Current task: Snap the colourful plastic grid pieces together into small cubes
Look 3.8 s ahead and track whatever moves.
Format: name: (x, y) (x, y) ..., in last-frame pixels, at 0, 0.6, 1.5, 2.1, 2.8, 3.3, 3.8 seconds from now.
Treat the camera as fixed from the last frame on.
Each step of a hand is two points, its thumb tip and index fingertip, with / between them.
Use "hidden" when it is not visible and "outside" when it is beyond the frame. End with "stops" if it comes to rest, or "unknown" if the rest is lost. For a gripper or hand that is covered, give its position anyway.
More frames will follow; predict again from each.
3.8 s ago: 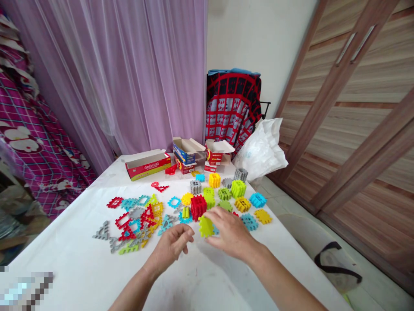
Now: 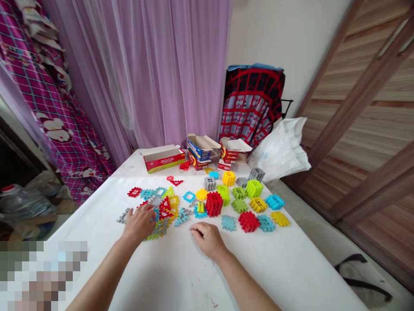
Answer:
bright blue square frame piece: (155, 213) (173, 205) (190, 219) (189, 216) (186, 227) (192, 224) (196, 234)
left hand: (152, 220)/(155, 221) (176, 211)/(174, 210) (187, 222)/(186, 219) (187, 222)/(184, 218) (186, 220)/(184, 217) (191, 223)/(186, 222) (195, 228)/(192, 227)
right hand: (195, 231)/(188, 231) (194, 230)/(188, 230) (196, 222)/(196, 213) (195, 223)/(197, 217) (193, 227)/(193, 220) (201, 229)/(202, 226) (199, 244)/(193, 225)

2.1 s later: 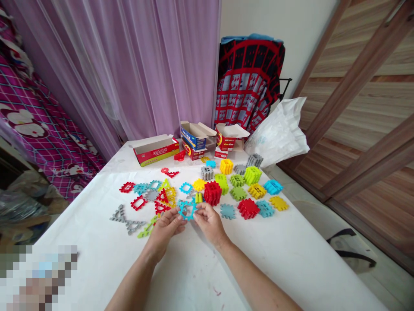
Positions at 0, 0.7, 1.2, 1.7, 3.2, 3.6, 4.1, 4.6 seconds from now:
bright blue square frame piece: (186, 209) (184, 220) (190, 217) (195, 226) (275, 182) stops
left hand: (185, 215)/(182, 211) (183, 213)/(182, 210) (189, 217)/(184, 215) (193, 221)/(190, 219) (193, 218)/(191, 219) (192, 218)/(190, 219) (192, 218)/(191, 219) (183, 215)/(185, 216)
right hand: (193, 215)/(195, 209) (192, 219)/(191, 212) (199, 220)/(201, 218) (198, 235)/(191, 217) (283, 189)/(270, 178) (283, 189)/(270, 178) (283, 182)/(270, 172) (208, 223)/(199, 223)

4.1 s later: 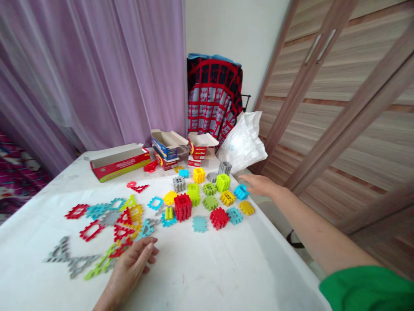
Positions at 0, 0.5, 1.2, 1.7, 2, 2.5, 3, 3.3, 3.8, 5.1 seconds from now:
teal square grid piece: (98, 211) (98, 211) (97, 213) (92, 207) (135, 238) (151, 245) (149, 243) (157, 244) (163, 243) (237, 212)
left hand: (156, 243)/(158, 243) (145, 241)/(151, 240) (97, 219)/(101, 207) (99, 208)/(88, 204) (135, 245)/(128, 231) (123, 247)/(122, 240) (107, 245)/(111, 234) (107, 244)/(111, 234) stops
right hand: (249, 189)/(238, 179) (175, 245)/(166, 247) (169, 250)/(162, 253) (168, 249)/(159, 249) (170, 248)/(162, 243) (160, 257)/(155, 238) (143, 256)/(156, 235) (156, 254)/(163, 235) (161, 254)/(165, 234) (245, 219)/(239, 209)

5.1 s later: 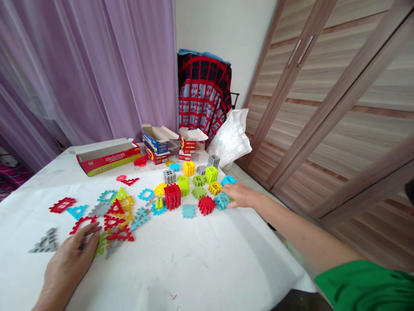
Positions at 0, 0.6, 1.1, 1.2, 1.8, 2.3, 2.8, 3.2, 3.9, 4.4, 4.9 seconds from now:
teal square frame piece: (107, 196) (107, 196) (107, 196) (107, 196) (107, 196) (107, 196) (107, 196) (99, 193) (141, 223) (143, 221) (152, 230)
left hand: (98, 230)/(99, 227) (98, 232)/(98, 228) (99, 232)/(98, 228) (99, 232)/(99, 228) (100, 231)/(100, 228) (99, 233)/(105, 228) (100, 198)/(96, 201) (104, 190)/(102, 194) (148, 224)/(148, 227) (147, 218)/(147, 219) (160, 228)/(161, 231)
right hand: (229, 206)/(224, 198) (227, 206)/(220, 199) (228, 206)/(219, 198) (228, 207)/(218, 198) (227, 208)/(218, 199) (166, 228)/(160, 232) (150, 233)/(144, 239) (150, 232)/(144, 238) (141, 240)/(139, 208) (143, 235)/(151, 209) (153, 242)/(146, 224)

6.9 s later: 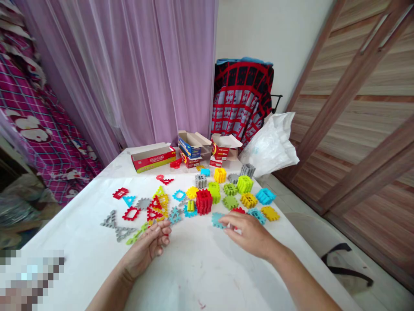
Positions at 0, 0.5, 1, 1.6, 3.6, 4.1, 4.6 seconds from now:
bright blue square frame piece: (179, 195) (179, 195) (173, 193) (167, 214) (266, 193) stops
left hand: (162, 227)/(168, 224) (170, 203)/(175, 200) (173, 195)/(173, 197) (126, 215)/(132, 211) unknown
right hand: (229, 228)/(219, 225) (193, 239)/(186, 241) (194, 237)/(186, 239) (190, 233)/(183, 233) (266, 195)/(272, 186) (265, 197)/(269, 187) (268, 194)/(271, 186)

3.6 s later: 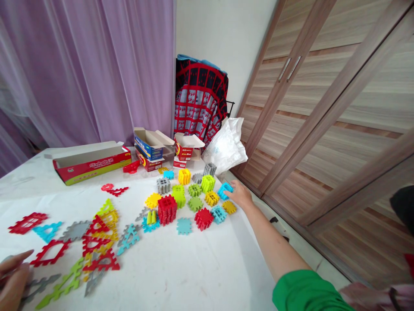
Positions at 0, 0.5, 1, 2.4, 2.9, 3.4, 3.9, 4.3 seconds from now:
blue square piece with green clip: (151, 221) (151, 221) (151, 221) (151, 221) (139, 227) (150, 227) (149, 232) (150, 233)
right hand: (225, 192)/(230, 183) (225, 194)/(228, 184) (227, 191)/(229, 183) (127, 256)/(122, 253) (131, 242)/(139, 232) (148, 239)/(150, 227) (150, 243)/(150, 236) (139, 249)/(146, 233)

